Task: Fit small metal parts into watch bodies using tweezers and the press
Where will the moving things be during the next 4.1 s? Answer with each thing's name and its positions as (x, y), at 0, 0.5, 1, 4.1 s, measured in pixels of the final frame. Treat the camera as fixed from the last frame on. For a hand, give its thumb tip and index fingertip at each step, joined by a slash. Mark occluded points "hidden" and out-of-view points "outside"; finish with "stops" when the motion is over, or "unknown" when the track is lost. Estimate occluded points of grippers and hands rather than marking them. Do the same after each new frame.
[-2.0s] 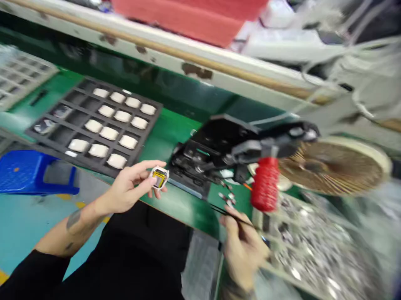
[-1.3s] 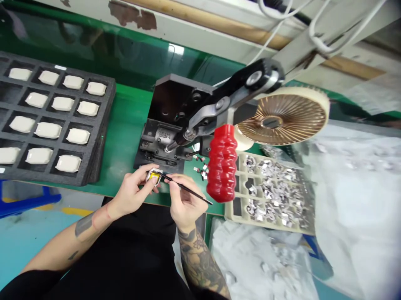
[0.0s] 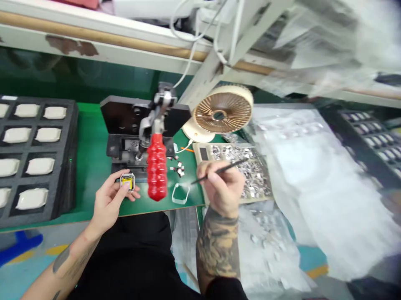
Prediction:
black tweezers: (219, 171) (171, 173) (166, 179) (166, 179)
left hand: (130, 184)/(129, 172) (132, 188)/(130, 173) (135, 189)/(128, 171) (141, 192)/(133, 174)
right hand: (200, 169)/(200, 171) (165, 183)/(164, 173) (226, 172)/(222, 171) (231, 224)/(230, 213)

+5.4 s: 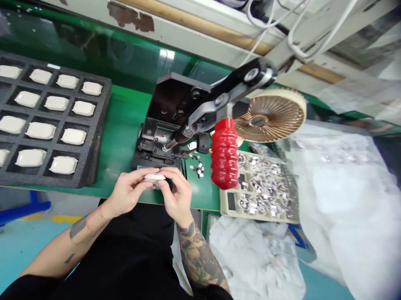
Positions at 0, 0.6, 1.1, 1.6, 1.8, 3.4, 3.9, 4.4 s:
black tweezers: (185, 171) (185, 171) (185, 171) (185, 171) (185, 171) (185, 171) (200, 197) (227, 195)
press lever with red ribbed handle: (224, 154) (220, 161) outside outside stops
watch body with yellow battery: (155, 179) (152, 176) (151, 179) (141, 166) (146, 164) hidden hidden hidden
closed cream watch body: hidden hidden (156, 153) (160, 154) (165, 162) outside outside outside
cream watch cover: (155, 177) (152, 175) (151, 177) (141, 165) (146, 164) hidden hidden hidden
left hand: (152, 181)/(157, 170) (156, 183)/(153, 167) (152, 186)/(154, 173) (141, 173)/(143, 158) (144, 170)/(150, 157) outside unknown
right hand: (159, 180)/(157, 175) (244, 204)/(185, 156) unknown

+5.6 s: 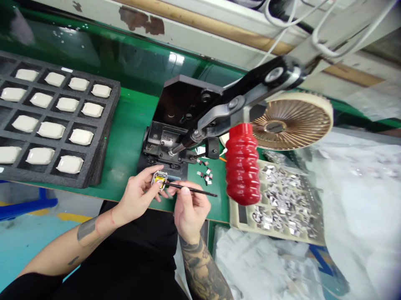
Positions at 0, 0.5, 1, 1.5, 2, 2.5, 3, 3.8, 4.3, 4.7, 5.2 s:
black tweezers: (191, 190) (188, 188) (238, 133) (191, 182) stops
watch body with yellow battery: (160, 179) (160, 178) (159, 183) (160, 181) (162, 184) (168, 190) (164, 189) hidden hidden hidden (152, 175)
cream watch cover: hidden hidden hidden hidden hidden hidden hidden hidden hidden outside (161, 203)
left hand: (163, 182)/(165, 168) (160, 177)/(163, 166) (163, 181)/(159, 164) (165, 185)/(158, 176) (165, 187)/(159, 179) (170, 194)/(172, 191) (170, 194)/(167, 195) unknown
right hand: (181, 188)/(178, 186) (195, 189)/(190, 186) (237, 136)/(231, 130) (233, 196)/(229, 184) (278, 194)/(268, 192) (184, 189)/(180, 187) (173, 188)/(169, 185) (211, 238)/(211, 229) (295, 282)/(304, 292) outside (165, 211)/(163, 209)

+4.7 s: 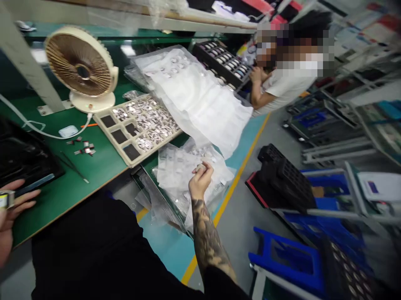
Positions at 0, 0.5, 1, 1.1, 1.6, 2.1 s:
cream watch cover: (200, 168) outside outside outside outside outside
right hand: (202, 166)/(201, 161) (17, 217)/outside (2, 203)/outside (2, 203)/outside outside unknown

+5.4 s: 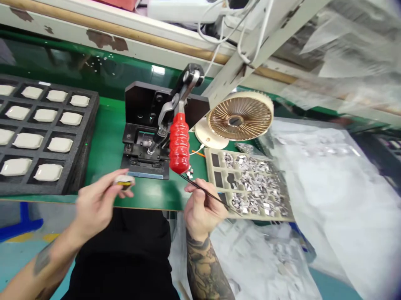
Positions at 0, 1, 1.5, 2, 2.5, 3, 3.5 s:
black tweezers: (204, 191) (184, 188) (244, 170) (185, 177) (173, 184) stops
watch body with yellow battery: hidden (144, 176) (149, 179) (150, 181) (148, 182) (150, 180) (145, 181)
right hand: (195, 188)/(194, 182) (174, 186)/(174, 182) (220, 160)/(217, 163) (183, 177)/(179, 169) (245, 184)/(237, 181) (226, 180)/(221, 178) (176, 177)/(171, 179)

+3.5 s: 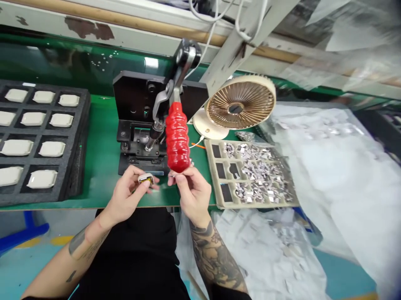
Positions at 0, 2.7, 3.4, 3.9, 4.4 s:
press lever with red ribbed handle: (177, 137) (177, 137) (177, 137) (177, 137) (189, 146)
cream watch cover: hidden outside (148, 178) (152, 179) (150, 183)
right hand: (177, 173)/(171, 175) outside (151, 183)/(147, 178) (160, 180)/(154, 177) (170, 165)/(170, 127)

